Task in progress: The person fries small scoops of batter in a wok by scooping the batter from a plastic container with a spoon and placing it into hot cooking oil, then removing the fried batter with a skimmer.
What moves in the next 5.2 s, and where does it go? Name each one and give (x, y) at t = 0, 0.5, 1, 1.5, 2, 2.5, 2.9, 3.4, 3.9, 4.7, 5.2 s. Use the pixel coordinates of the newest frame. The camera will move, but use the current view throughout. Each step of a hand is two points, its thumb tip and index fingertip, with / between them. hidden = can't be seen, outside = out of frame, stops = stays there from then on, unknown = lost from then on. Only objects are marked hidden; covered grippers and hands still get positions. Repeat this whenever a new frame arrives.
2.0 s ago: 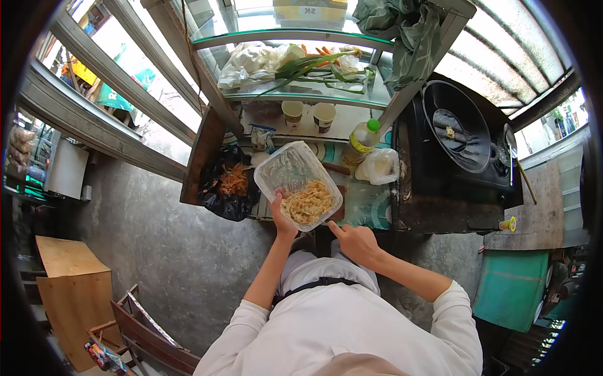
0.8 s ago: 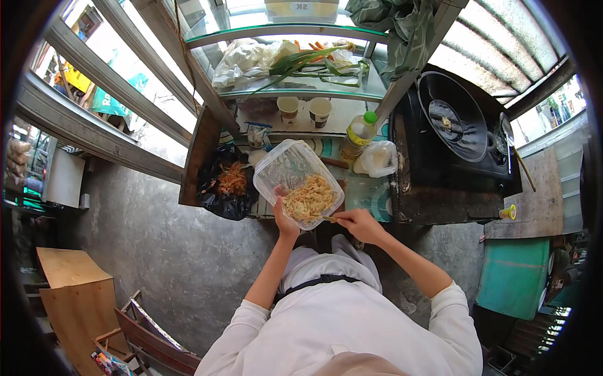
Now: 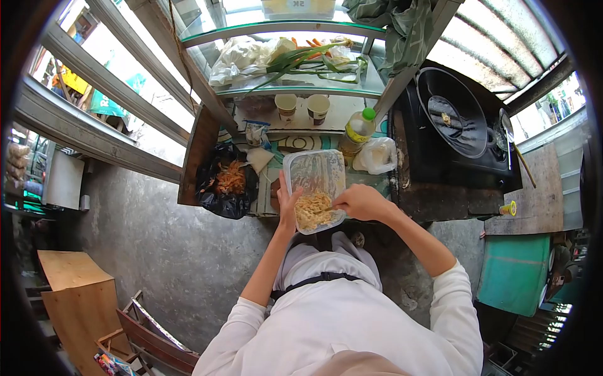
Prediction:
clear plastic batter container: (315, 190) (300, 188) (288, 181) (293, 181) stops
gold spoon: (329, 209) (336, 201) (399, 192) (469, 213) (470, 172) (477, 118) (467, 108) (464, 108) stops
long metal spatula: (509, 149) (509, 149) (509, 149) (509, 149) (510, 148) (522, 127) (509, 126) (507, 129) (510, 127) stops
left hand: (299, 188)/(282, 172) (283, 188)/(274, 181) (289, 197)/(283, 201) (472, 229)/(471, 230) (470, 187)/(470, 190) (476, 123)/(473, 129) (468, 110)/(463, 112) (465, 110)/(460, 112) (465, 112)/(462, 112) (460, 111)/(456, 110) (462, 110)/(457, 110)
right hand: (343, 209)/(338, 207) (357, 197)/(353, 198) (412, 214)/(407, 216) (470, 241)/(467, 239) (514, 156)/(514, 161) (528, 153)/(526, 152) (523, 151)/(524, 145) (519, 150)/(519, 144) (520, 148)/(520, 142) (520, 145)/(519, 138) (519, 145)/(517, 137)

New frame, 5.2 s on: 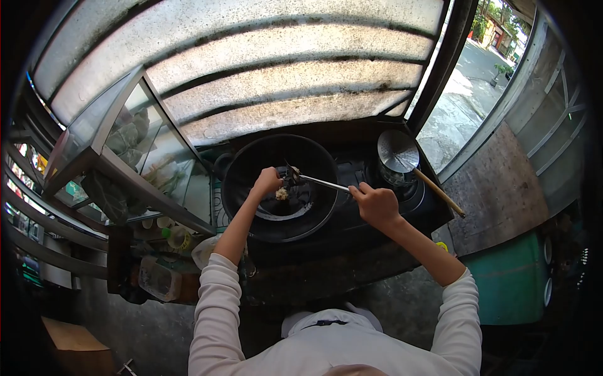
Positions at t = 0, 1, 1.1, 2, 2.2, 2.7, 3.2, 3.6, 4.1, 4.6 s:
gold spoon: (284, 178) (284, 179) (283, 180) (268, 172) (266, 168) (239, 220) (228, 259) (221, 273) stops
long metal spatula: (320, 181) (317, 184) (316, 184) (328, 172) (363, 172) (403, 181) stops
left hand: (282, 181)/(277, 183) (278, 184)/(274, 183) (277, 184)/(273, 183) (264, 180)/(261, 179) (262, 176)/(262, 181) (234, 234)/(243, 236) (225, 274)/(234, 275) (220, 287)/(228, 286) (217, 287)/(227, 288) unknown
right hand: (360, 197)/(353, 188) (349, 197)/(345, 190) (347, 197)/(344, 190) (363, 191)/(363, 184) (388, 195)/(385, 194) (412, 198)/(402, 200) (411, 199)/(417, 193) (298, 266)/(292, 274) (295, 260)/(291, 265) (294, 261)/(291, 265)

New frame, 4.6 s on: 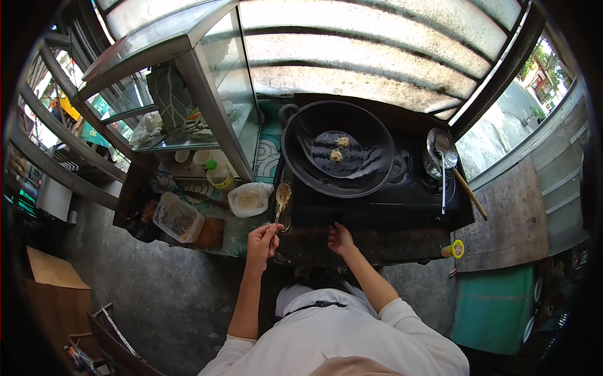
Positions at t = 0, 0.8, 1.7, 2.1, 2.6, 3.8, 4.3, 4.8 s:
gold spoon: (278, 215) (281, 217) (203, 233) (193, 237) (183, 240) (181, 253) (189, 249) (181, 248)
right hand: (336, 222)/(331, 227) (339, 227)/(329, 233) (220, 243)/(219, 238) (186, 237)/(183, 231) (188, 253)/(184, 242) (189, 266)/(187, 256) (195, 253)/(195, 250) (190, 259)/(190, 255)

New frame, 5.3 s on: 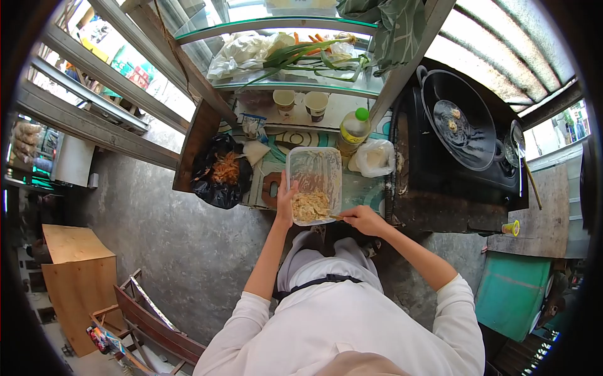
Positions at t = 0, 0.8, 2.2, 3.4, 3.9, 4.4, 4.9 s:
clear plastic batter container: (314, 185) (322, 188) (282, 174) (288, 173) stops
gold spoon: (333, 216) (325, 220) (344, 206) (447, 222) (468, 133) (454, 111) (451, 111)
long metal spatula: (520, 169) (520, 169) (520, 169) (529, 171) (538, 143) (511, 131) (506, 133)
left hand: (296, 181)/(285, 171) (309, 180)/(298, 174) (271, 188)/(266, 189) (445, 237)/(445, 240) (464, 139)/(457, 143) (452, 113)/(447, 111) (450, 112)/(445, 109)
right hand: (346, 218)/(338, 215) (347, 229)/(340, 226) (360, 224)/(352, 225) (521, 191)/(531, 189) (535, 178)/(534, 176) (527, 160)/(527, 152) (521, 160)/(520, 152)

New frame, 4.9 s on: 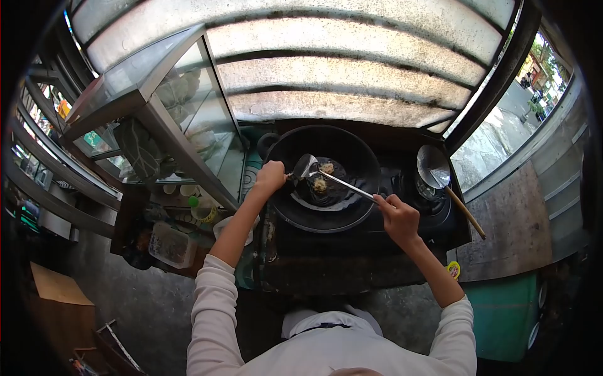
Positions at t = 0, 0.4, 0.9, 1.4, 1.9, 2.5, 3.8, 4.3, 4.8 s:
gold spoon: (288, 175) (290, 174) (292, 174) (296, 175) (292, 174) (285, 171) (281, 191) (284, 189) (293, 193)
long metal spatula: (341, 182) (339, 184) (333, 183) (331, 186) (328, 184) (350, 179) (352, 205) (370, 203) (370, 207)
left hand: (285, 177)/(280, 175) (287, 177)/(281, 175) (288, 178)/(282, 175) (290, 179)/(287, 178) (285, 180)/(284, 179) (278, 177)/(275, 177) (274, 196)/(269, 196) (278, 195)/(274, 196) (284, 200)/(282, 200)
right hand: (384, 207)/(378, 197) (382, 209)/(376, 199) (375, 209)/(366, 198) (367, 213)/(359, 200) (363, 210)/(356, 198) (379, 204)/(377, 194) (381, 227)/(380, 219) (399, 234)/(400, 226) (396, 246)/(390, 245)

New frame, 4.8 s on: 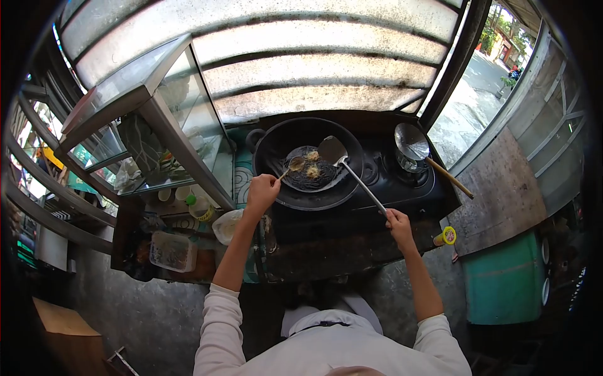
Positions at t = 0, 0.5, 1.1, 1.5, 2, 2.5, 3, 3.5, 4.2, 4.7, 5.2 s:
clear plastic batter container: (173, 252) (173, 252) (173, 252) (173, 252) (174, 250) (180, 257) (184, 266) stops
gold spoon: (285, 174) (298, 183) (316, 204) (264, 251) (178, 268) (169, 278) (168, 287) (157, 287) (166, 283) (160, 264) (166, 272)
long metal spatula: (357, 179) (419, 164) (418, 170) stops
left hand: (279, 180)/(276, 182) (290, 197)/(293, 199) (314, 223)/(320, 222) (277, 269)/(278, 263) (154, 264)/(154, 271) (161, 275)/(158, 270) (171, 290)/(163, 282) (171, 290)/(158, 281) (168, 288)/(157, 280) (166, 285)/(159, 276) (161, 280)/(156, 268)
right hand: (388, 210)/(383, 211) (425, 190)/(417, 189) (429, 194)/(431, 187) (281, 280)/(274, 272) (187, 274)/(192, 276) (178, 277)/(183, 278) (174, 291)/(178, 290) (162, 295)/(169, 295) (174, 283)/(179, 285) (169, 270)/(167, 265) (175, 278)/(169, 273)

